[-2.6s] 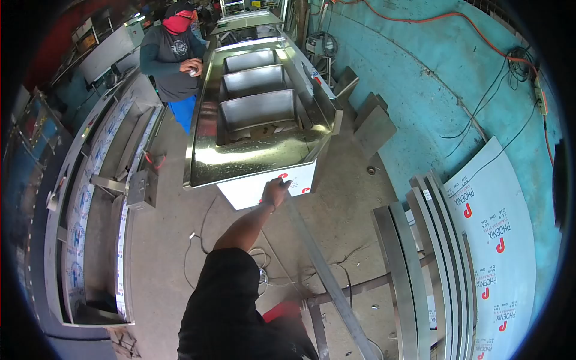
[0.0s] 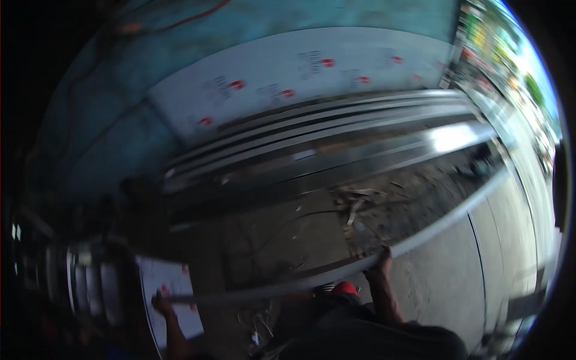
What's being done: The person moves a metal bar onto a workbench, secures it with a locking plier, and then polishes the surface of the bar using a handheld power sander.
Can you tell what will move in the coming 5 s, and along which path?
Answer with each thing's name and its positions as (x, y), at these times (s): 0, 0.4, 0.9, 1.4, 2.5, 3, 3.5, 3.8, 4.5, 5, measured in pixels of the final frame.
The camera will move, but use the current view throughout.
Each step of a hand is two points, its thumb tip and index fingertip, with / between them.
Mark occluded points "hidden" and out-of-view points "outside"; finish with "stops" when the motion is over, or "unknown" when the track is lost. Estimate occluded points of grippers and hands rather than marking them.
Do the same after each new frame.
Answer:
long square steel bar: (360, 265) (255, 282) (244, 279) (249, 275) (252, 275) stops
left hand: (158, 286)/(161, 290) (155, 278)/(163, 289) (165, 271)/(171, 281) (171, 273)/(176, 280) (279, 336)/(282, 342) (262, 317)/(268, 322) (268, 324)/(275, 331) stops
right hand: (384, 242)/(377, 244) (364, 244)/(385, 229) (336, 233)/(353, 218) (298, 256)/(302, 251) (291, 261)/(301, 258) stops

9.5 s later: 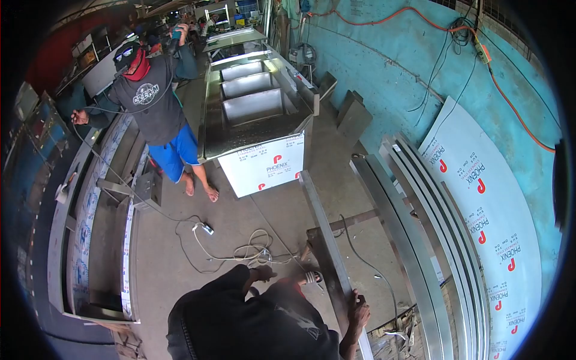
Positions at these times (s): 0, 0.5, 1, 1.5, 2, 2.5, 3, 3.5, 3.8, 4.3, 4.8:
long square steel bar: (337, 259) (338, 264) (341, 264) (343, 264) (343, 265) (342, 265) (344, 278) (345, 278) (346, 278) (342, 273) (344, 294)
left hand: (278, 273)/(269, 277) (279, 273)/(270, 278) (266, 290)/(260, 295) (261, 293)/(256, 299) (256, 296)/(251, 301) (256, 291)/(251, 297) (252, 293)/(250, 298) (254, 288)/(250, 293) (252, 291)/(249, 296) (259, 259)/(256, 262) (304, 181)/(304, 177)
right hand: (356, 289)/(357, 296) (355, 289)/(357, 295) (355, 288)/(358, 295) (355, 288)/(357, 295) (354, 288)/(359, 293) (353, 288)/(360, 293) (353, 290)/(358, 296) (342, 297)/(355, 299) stops

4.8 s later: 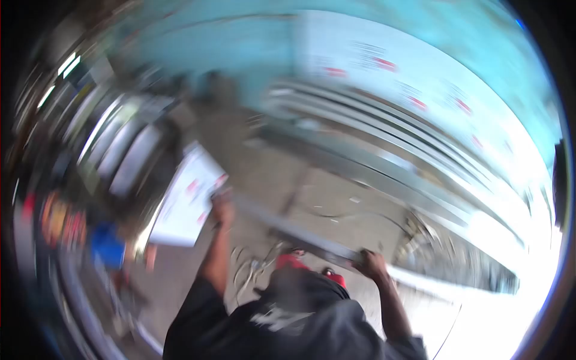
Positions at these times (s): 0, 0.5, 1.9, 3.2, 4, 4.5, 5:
long square steel bar: (347, 255) (390, 275) (383, 272) (350, 257) (349, 261) (370, 269) (383, 276)
left hand: (227, 194)/(224, 190) (225, 179)/(221, 186) (278, 213)/(272, 217) (262, 225)/(264, 224) (259, 220)/(264, 222) (252, 231)/(256, 232) (248, 248)/(252, 246)
right hand: (350, 263)/(360, 253) (358, 255)/(368, 255) (416, 266)/(421, 279) (328, 258)/(331, 240) (327, 259)/(329, 241) (325, 254)/(335, 227) (333, 259)/(346, 236)

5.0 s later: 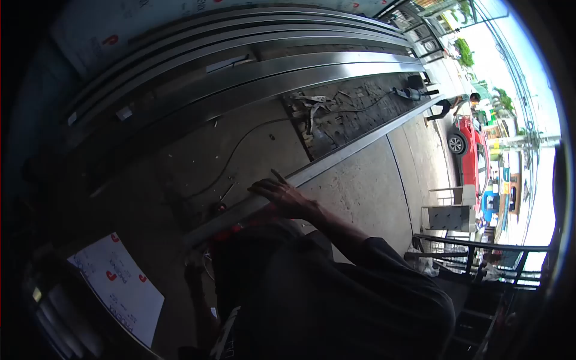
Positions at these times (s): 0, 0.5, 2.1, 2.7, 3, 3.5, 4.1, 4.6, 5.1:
long square steel bar: (311, 172) (329, 166) (243, 209) stops
locking pliers: (309, 101) (309, 101) (309, 107) (291, 98) (244, 143) (146, 286) (95, 251) (114, 243) (142, 252)
left hand: (193, 263)/(193, 257) (204, 262)/(206, 260) (257, 300)/(258, 298) (218, 330)/(217, 322) (194, 323)/(196, 307) (162, 301)/(173, 292) (104, 269)/(96, 265) (119, 264)/(115, 254) (139, 275)/(140, 259)
right hand: (263, 211)/(251, 183) (280, 205)/(270, 181) (316, 102)/(310, 103) (315, 99)/(304, 93) (267, 137)/(247, 127) (153, 280)/(155, 273) (93, 252)/(101, 255) (110, 232)/(117, 244) (141, 238)/(142, 248)

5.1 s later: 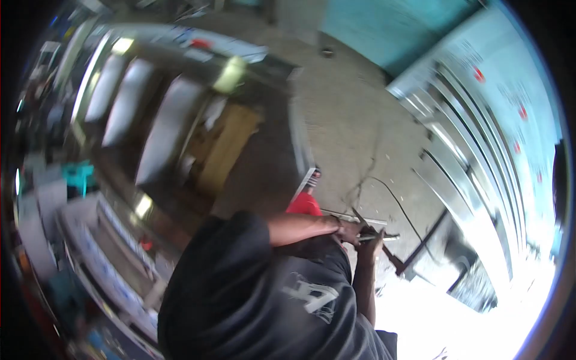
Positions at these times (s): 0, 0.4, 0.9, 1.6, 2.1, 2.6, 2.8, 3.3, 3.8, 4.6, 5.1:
locking pliers: (378, 237) (378, 248) (383, 256) (385, 256) (385, 257) (390, 260) (388, 256) (389, 257) (388, 254) stops
left hand: (359, 246)/(362, 230) (357, 254)/(376, 237) (366, 255)/(381, 247) (375, 253)/(387, 244) (375, 254)/(390, 246) (376, 259)/(392, 249) (373, 257)/(390, 247) (376, 261)/(390, 250) (377, 257)/(391, 248) (375, 255)/(383, 246) (376, 252)/(380, 245)
right hand: (384, 226)/(368, 224) (385, 243)/(370, 236) (393, 254)/(381, 245) (395, 254)/(383, 244) (394, 255)/(383, 245) (397, 258)/(389, 252) (395, 253)/(386, 248) (396, 257)/(388, 251) (395, 249)/(383, 242) stops

